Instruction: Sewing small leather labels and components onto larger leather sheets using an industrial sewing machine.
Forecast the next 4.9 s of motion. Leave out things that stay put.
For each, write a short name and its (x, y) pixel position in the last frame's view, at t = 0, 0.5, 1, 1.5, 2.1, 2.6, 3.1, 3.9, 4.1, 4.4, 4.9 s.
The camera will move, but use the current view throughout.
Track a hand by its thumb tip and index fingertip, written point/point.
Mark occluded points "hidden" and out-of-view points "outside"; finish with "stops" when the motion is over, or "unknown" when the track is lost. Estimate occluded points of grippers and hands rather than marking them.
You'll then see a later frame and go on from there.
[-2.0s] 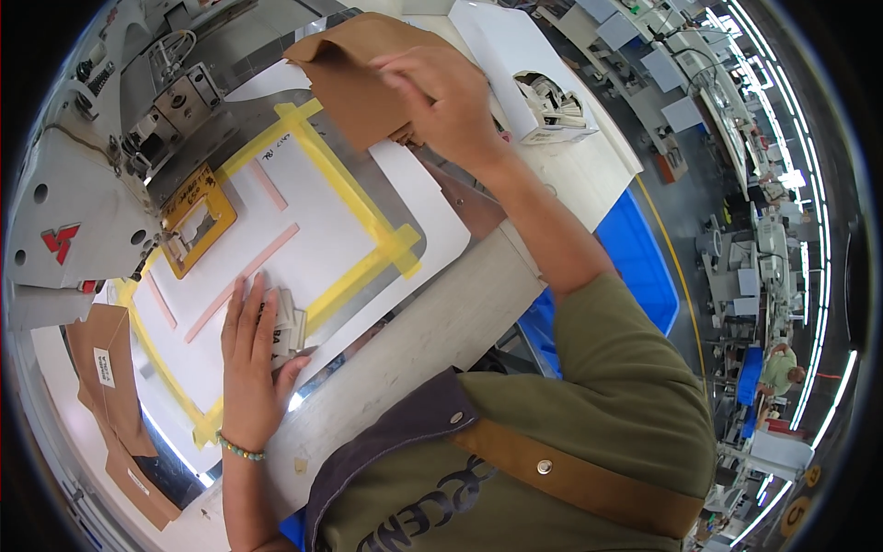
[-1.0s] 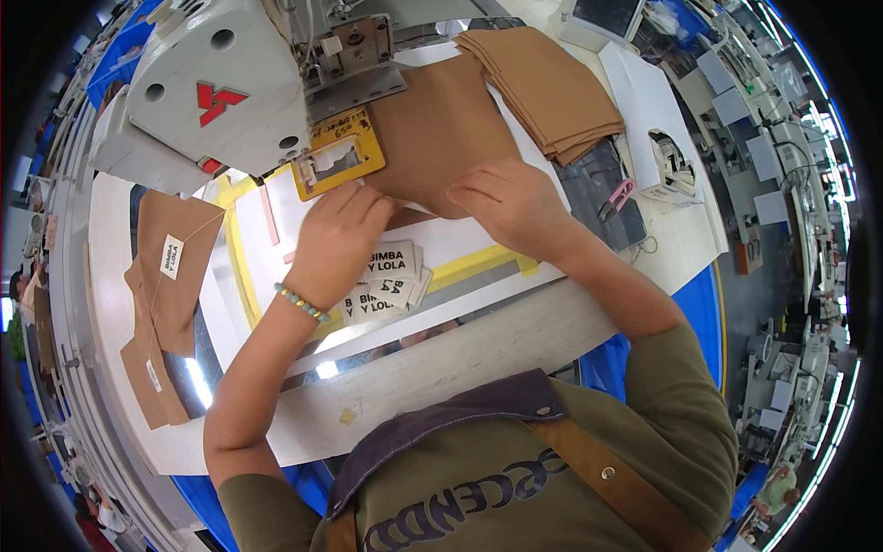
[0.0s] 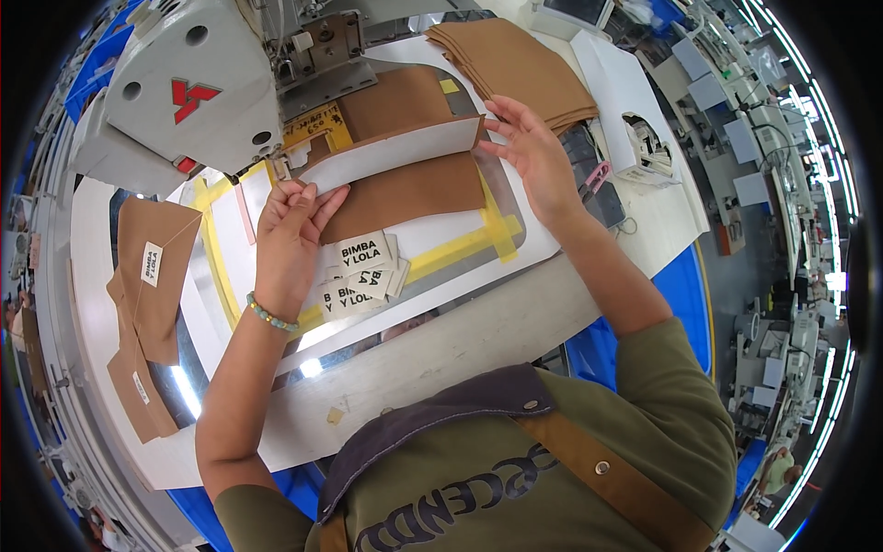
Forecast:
brown leather sheet: (393, 131) (378, 136) (386, 126) (346, 148) (316, 140) (345, 153) (402, 176) (409, 174) (411, 176) (404, 178) (383, 173)
brown leather sheet: (407, 190) (407, 190) (378, 196) (385, 196) (394, 190) (402, 160) (535, 1) (511, 81) stops
left hand: (308, 189)/(304, 188) (300, 188)/(296, 189) (291, 189)/(290, 180) (305, 201)/(300, 167) (296, 181)/(307, 158) (292, 185)/(303, 160) (315, 220)/(339, 200) (318, 253)/(350, 219) (324, 246)/(352, 215) (312, 241)/(326, 213) (315, 256)/(324, 236)
right hand: (508, 120)/(491, 102) (423, 166)/(428, 106) (413, 139)/(413, 109) (385, 247)/(398, 141) (427, 276)/(400, 220) (450, 159)/(435, 156) (625, 27)/(602, 7) (539, 24)/(552, 16) (584, 85)/(579, 58) (583, 98)/(588, 68) (472, 233)/(463, 223)

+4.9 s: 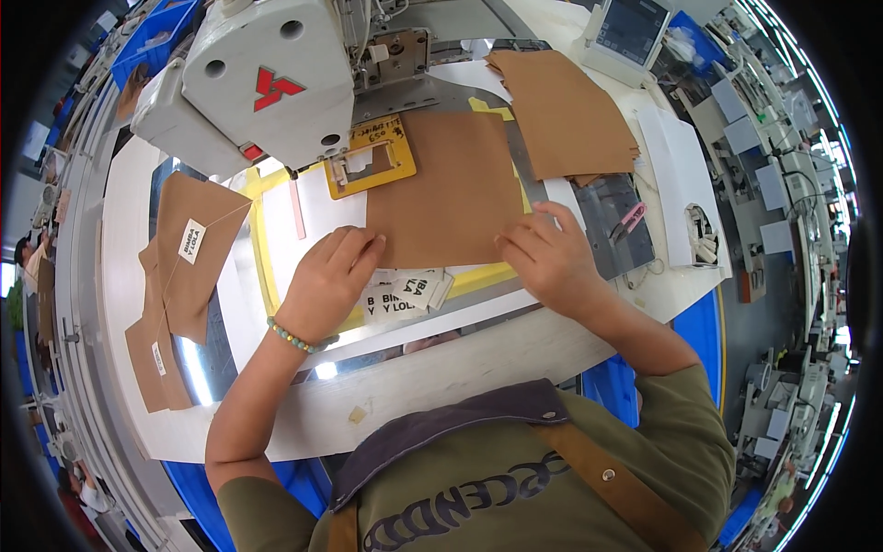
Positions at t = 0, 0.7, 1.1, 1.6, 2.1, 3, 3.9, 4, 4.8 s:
brown leather sheet: (441, 190) (395, 183) (376, 189) (374, 194) (372, 195) (373, 190) (384, 190) stops
left hand: (360, 259)/(373, 242) (349, 255)/(358, 234) (322, 257)/(329, 235) (329, 276)/(319, 224) (332, 277)/(317, 222) (327, 286)/(318, 232) (425, 489)/(506, 456) (438, 506)/(583, 503) outside/(680, 537)
right hand: (513, 258)/(506, 247) (473, 184)/(467, 180) (461, 210)/(449, 186) (469, 242)/(457, 188) (467, 247)/(453, 189) (465, 254)/(444, 204) (539, 182)/(535, 146) (575, 189)/(576, 153) (653, 215)/(675, 194)

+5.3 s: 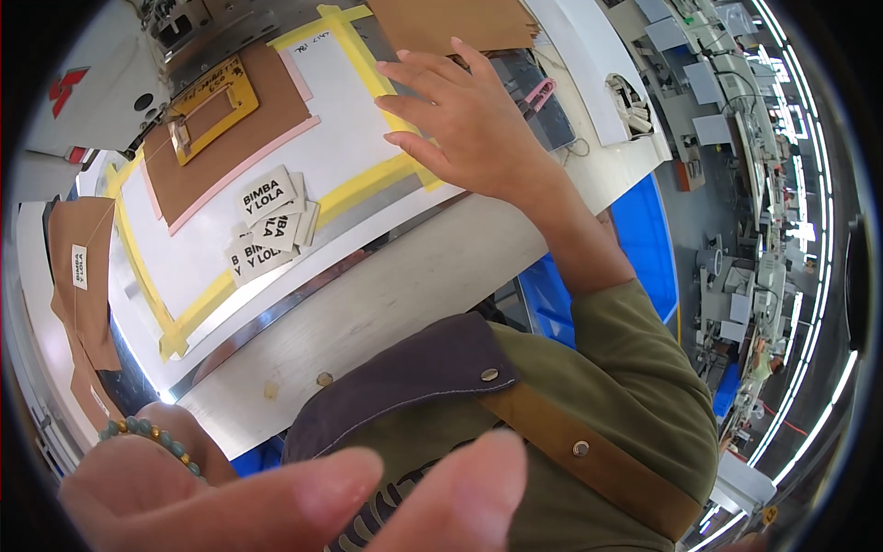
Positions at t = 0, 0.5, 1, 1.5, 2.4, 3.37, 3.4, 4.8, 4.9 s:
left hand: outside (214, 294)/(215, 253) (186, 288)/(191, 254) (226, 252)/(242, 220) (539, 452)/(527, 399) (434, 477)/(439, 456) (434, 478)/(440, 457) outside outside
right hand: (393, 140)/(384, 109) (421, 60)/(411, 35) (456, 71)/(457, 48) (587, 100)/(592, 82) (664, 103)/(662, 95) (625, 88)/(633, 86) (624, 84)/(632, 83) (696, 85)/(700, 87) (674, 77)/(677, 77)

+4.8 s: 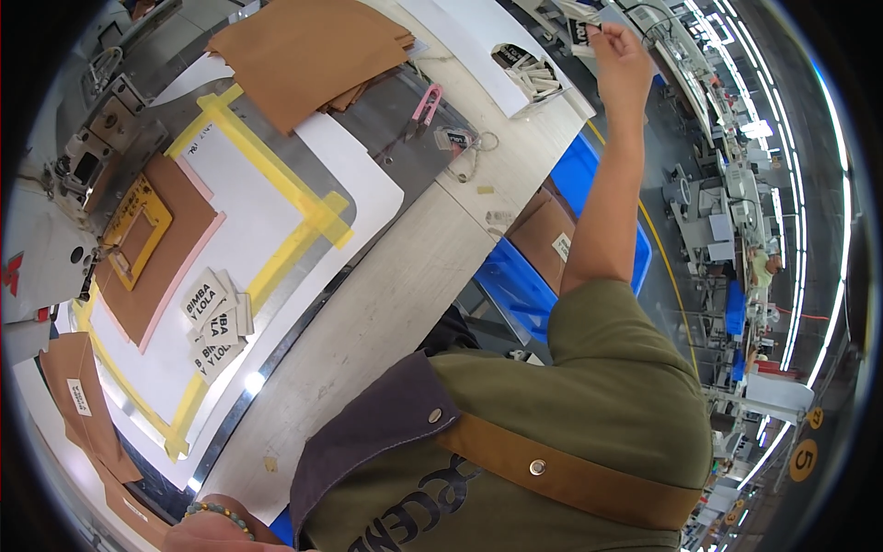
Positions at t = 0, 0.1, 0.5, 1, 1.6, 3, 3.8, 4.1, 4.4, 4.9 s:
bunch of white brand labels: (581, 30) (560, 30) (232, 254) (260, 345) (224, 327) (244, 336) stops
white BIMBA Y LOLA label: (203, 298) (203, 298) (203, 298) (203, 298) (203, 298) (220, 297) (206, 311) (206, 311) (204, 309) (212, 321)
right hand: (592, 30)/(597, 30) (564, 31)/(568, 29) (270, 242)/(260, 239) (269, 342)/(234, 306) (229, 316)/(221, 300) (262, 220)/(217, 187) (261, 137)/(259, 125) (264, 342)/(229, 322) (256, 349)/(221, 327) (227, 348)/(201, 316)

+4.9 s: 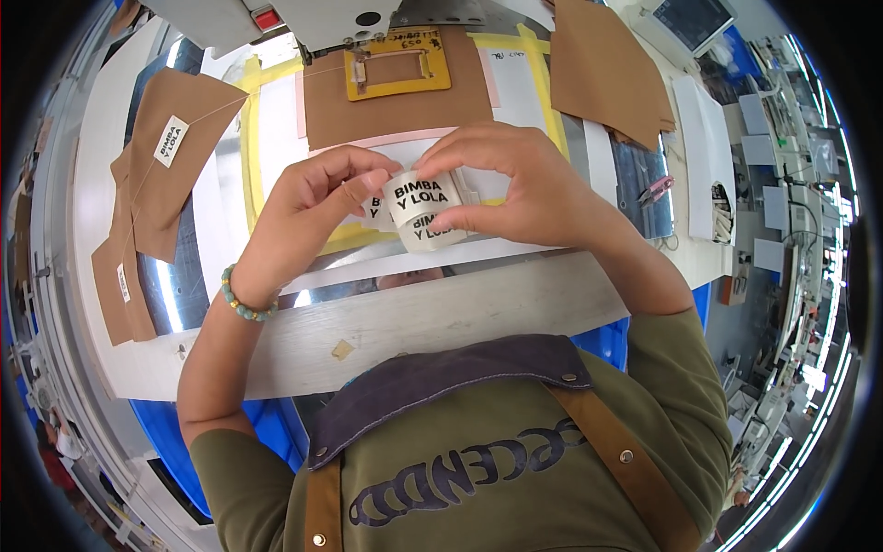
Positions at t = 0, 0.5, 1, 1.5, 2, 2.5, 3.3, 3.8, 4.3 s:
white BIMBA Y LOLA label: (421, 196) (420, 182) (390, 68) (393, 68) (384, 69) (388, 66) (391, 46) (379, 58) (379, 58)
left hand: (378, 178)/(393, 171) (374, 186)/(382, 171) (370, 120)/(378, 76) (368, 125)/(377, 81) (336, 119)/(339, 78) (332, 124)/(338, 83) (314, 116)/(314, 77) (324, 113)/(326, 74) (343, 119)/(354, 88)
right hand: (437, 231)/(429, 185) (440, 215)/(432, 168) (394, 82)/(395, 62) (427, 105)/(420, 74) (413, 94)/(385, 82) (411, 97)/(384, 87) (388, 87)/(372, 72) (514, 36)/(506, 26) (516, 39)/(510, 30)

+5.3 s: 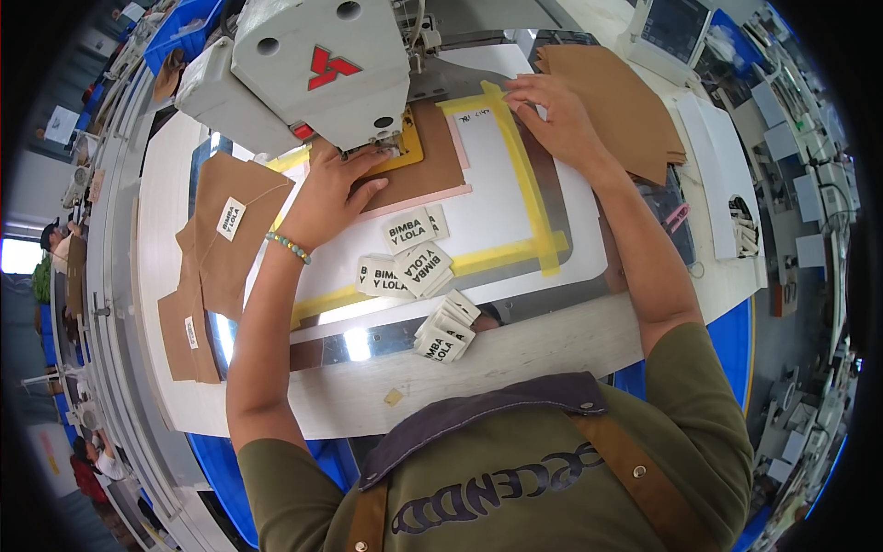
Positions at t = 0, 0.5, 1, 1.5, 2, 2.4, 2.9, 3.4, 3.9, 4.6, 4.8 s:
brown leather sheet: (403, 168) (403, 168) (403, 168) (413, 182) (409, 172) (250, 194) stops
brown leather sheet: (615, 108) (615, 108) (615, 108) (615, 108) (615, 108) (615, 108) (610, 90) (506, 124) (417, 161) (414, 170) (414, 170)
bunch of white brand labels: (446, 333) (446, 333) (452, 306) (429, 280) (438, 277) stops
white BIMBA Y LOLA label: (382, 149) (382, 149) (382, 149) (382, 149) (395, 152) (251, 193) stops
left hand: (377, 186)/(385, 159) (339, 196)/(328, 160) (332, 207)/(328, 162) (357, 212)/(352, 162) (361, 194)/(348, 188) (219, 233)/(216, 231) (311, 220)/(306, 184) (430, 197)/(440, 182) (341, 222)/(348, 205) (346, 245)/(339, 195) (361, 256)/(365, 209)
right hand: (517, 105)/(510, 99) (484, 150)/(467, 137) (456, 354)/(424, 349) (440, 306)/(418, 256) (497, 194)/(492, 165) (604, 162)/(600, 135) (586, 114)/(580, 101) (514, 194)/(509, 190) (507, 184)/(501, 152) (503, 226)/(480, 181) (505, 225)/(483, 182)

